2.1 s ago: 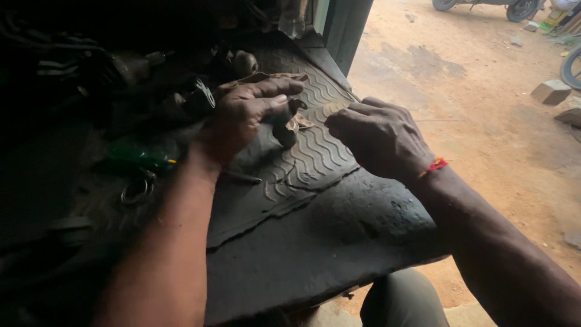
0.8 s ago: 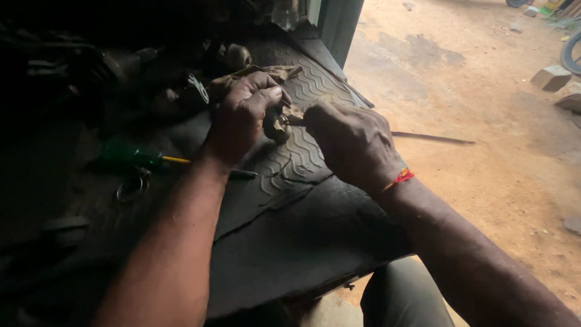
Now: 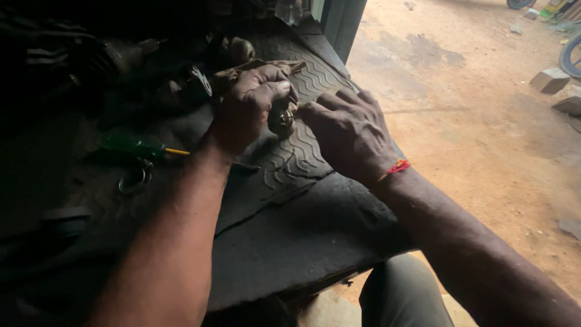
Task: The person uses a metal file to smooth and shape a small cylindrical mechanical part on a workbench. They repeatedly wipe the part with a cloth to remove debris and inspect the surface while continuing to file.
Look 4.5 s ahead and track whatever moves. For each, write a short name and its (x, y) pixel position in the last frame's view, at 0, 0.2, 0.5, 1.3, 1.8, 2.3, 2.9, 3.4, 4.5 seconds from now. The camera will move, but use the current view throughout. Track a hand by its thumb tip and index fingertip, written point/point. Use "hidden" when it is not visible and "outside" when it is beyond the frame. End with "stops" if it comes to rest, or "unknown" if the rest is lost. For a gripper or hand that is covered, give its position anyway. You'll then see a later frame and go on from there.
flat metal hacksaw blade (file): (393, 117) (391, 114) (388, 109) (391, 109) (392, 114) (394, 134) (392, 131) (397, 135) (387, 128)
right hand: (317, 124)/(305, 116) (317, 118)/(311, 113) (315, 126)/(303, 118) (316, 124)/(304, 116) (316, 128)/(307, 121) (307, 135)/(301, 120) (300, 132)/(302, 133) (312, 131)/(311, 128) (297, 132)/(301, 130)

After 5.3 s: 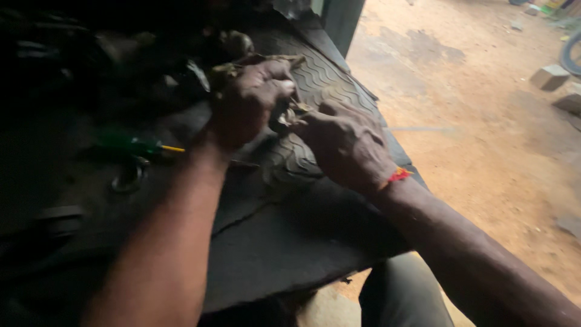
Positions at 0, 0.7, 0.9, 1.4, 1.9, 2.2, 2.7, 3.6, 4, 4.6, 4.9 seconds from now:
flat metal hacksaw blade (file): (394, 129) (399, 145) (399, 156) (398, 154) (391, 157) (393, 156) (393, 156) (390, 154) (392, 151) (387, 146) (401, 147)
left hand: (280, 82)/(290, 96) (288, 82)/(290, 95) (289, 82)/(289, 94) (274, 84)/(282, 94) (286, 81)/(285, 81) (278, 78)/(278, 87) (269, 77)/(276, 91) (269, 81)/(273, 93) (277, 85)/(283, 96) (277, 86)/(274, 91) (269, 87)/(273, 91)
right hand: (297, 130)/(302, 126) (310, 108)/(312, 110) (313, 118)/(306, 113) (305, 120)/(310, 107) (301, 113)/(304, 116) (301, 114)/(305, 118) (297, 113)/(301, 114) (298, 117)/(302, 118) (301, 117)/(304, 115) (292, 121)/(300, 116) (310, 123)/(307, 112)

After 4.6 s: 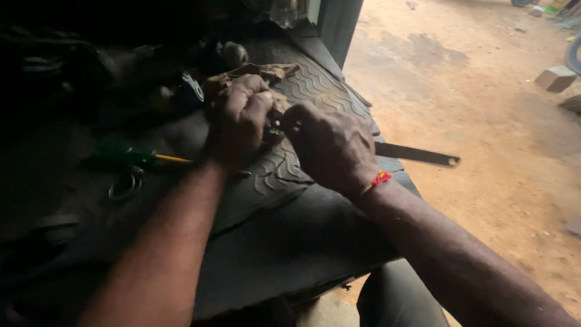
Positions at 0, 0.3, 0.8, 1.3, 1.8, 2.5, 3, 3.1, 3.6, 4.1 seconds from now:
flat metal hacksaw blade (file): (381, 149) (394, 150) (386, 136) (391, 136) (392, 138) (392, 137) (397, 150) (398, 148) (406, 152) (405, 154)
small cylindrical metal part: (272, 130) (273, 130) (277, 126) (279, 126) (277, 125) (281, 124) (283, 127) (286, 124) (300, 121) (285, 125)
left hand: (271, 91)/(269, 97) (264, 92)/(268, 97) (267, 84)/(270, 91) (268, 85)/(268, 79) (269, 86)/(269, 73) (267, 84)/(272, 78) (274, 81)/(277, 74) (283, 80)/(284, 76) (294, 79)/(292, 79) (280, 72)/(280, 69)
right hand: (287, 126)/(294, 121) (304, 128)/(300, 117) (307, 128)/(296, 122) (303, 135)/(290, 119) (305, 133)/(303, 133) (304, 131)/(298, 129) (311, 116)/(310, 110) (311, 115)/(306, 112) (310, 113)/(321, 121) (310, 125)/(325, 132)

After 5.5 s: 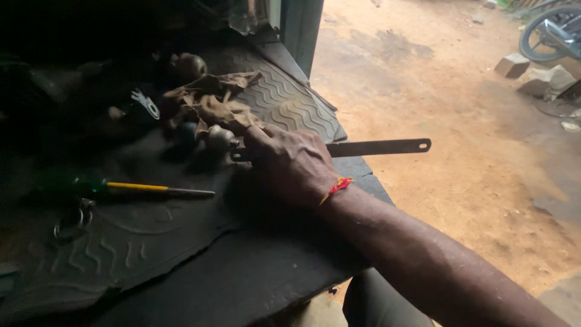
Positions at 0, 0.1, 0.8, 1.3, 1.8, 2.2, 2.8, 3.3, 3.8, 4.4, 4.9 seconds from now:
flat metal hacksaw blade (file): (340, 150) (340, 148) (347, 148) (347, 144) (365, 147) (362, 153) (369, 155) (363, 156) (360, 160) (351, 156) (349, 154)
small cylindrical metal part: (207, 137) (207, 137) (207, 137) (207, 137) (230, 133) (236, 132) (237, 131) (237, 130) (233, 132) stops
left hand: (242, 59)/(227, 61) (242, 59)/(225, 61) (231, 67)/(223, 64) (183, 92)/(186, 89) (222, 148)/(233, 116) (252, 146)/(234, 120) (249, 143)/(239, 108) (247, 143)/(238, 114) (239, 147)/(233, 112) (250, 145)/(227, 118) (252, 146)/(228, 119)
right hand: (242, 165)/(242, 126) (245, 160)/(243, 119) (254, 163)/(252, 116) (255, 159)/(253, 116) (283, 122)/(283, 119) (274, 128)/(273, 119) (283, 128)/(278, 125) (272, 133)/(280, 126) (277, 129)/(276, 125) (263, 122)/(251, 116) (261, 133)/(249, 119)

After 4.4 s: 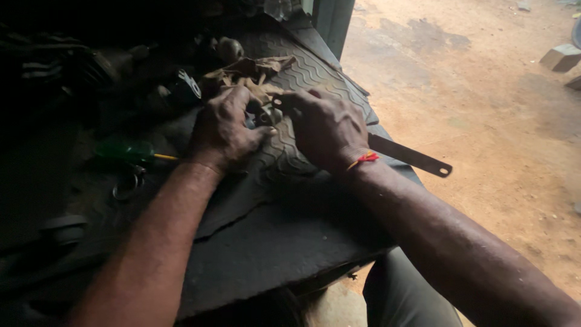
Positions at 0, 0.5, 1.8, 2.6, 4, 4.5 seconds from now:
flat metal hacksaw blade (file): (375, 143) (374, 141) (383, 138) hidden (353, 53) (348, 55)
small cylindrical metal part: (263, 116) (261, 117) (263, 117) (265, 118) (266, 120) (270, 126)
left hand: (277, 130)/(256, 103) (279, 130)/(257, 104) (267, 128)/(255, 106) (263, 133)/(250, 113) (274, 124)/(259, 110) (272, 133)/(266, 109)
right hand: (291, 107)/(280, 101) (289, 118)/(278, 104) (299, 119)/(281, 114) (314, 92)/(302, 83) (301, 86)/(302, 89) (300, 89)/(302, 90)

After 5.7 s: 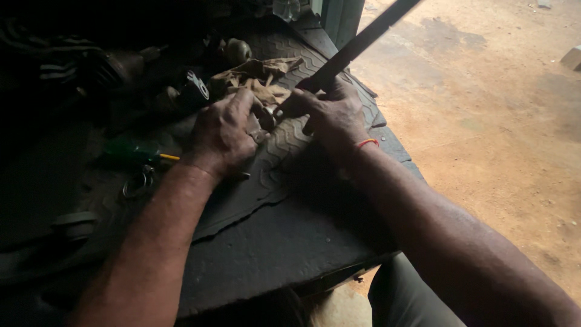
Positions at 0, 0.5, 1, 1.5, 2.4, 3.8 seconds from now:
flat metal hacksaw blade (file): (352, 50) (357, 47) (355, 53) (334, 53) (348, 56) (348, 52)
small cylindrical metal part: (265, 118) (268, 119) (267, 125) (259, 128) (271, 121) (277, 121)
left hand: (252, 116)/(250, 89) (261, 142)/(252, 112) (271, 136)/(259, 115) (265, 135)/(257, 127) (270, 129)/(264, 108) (274, 132)/(267, 107)

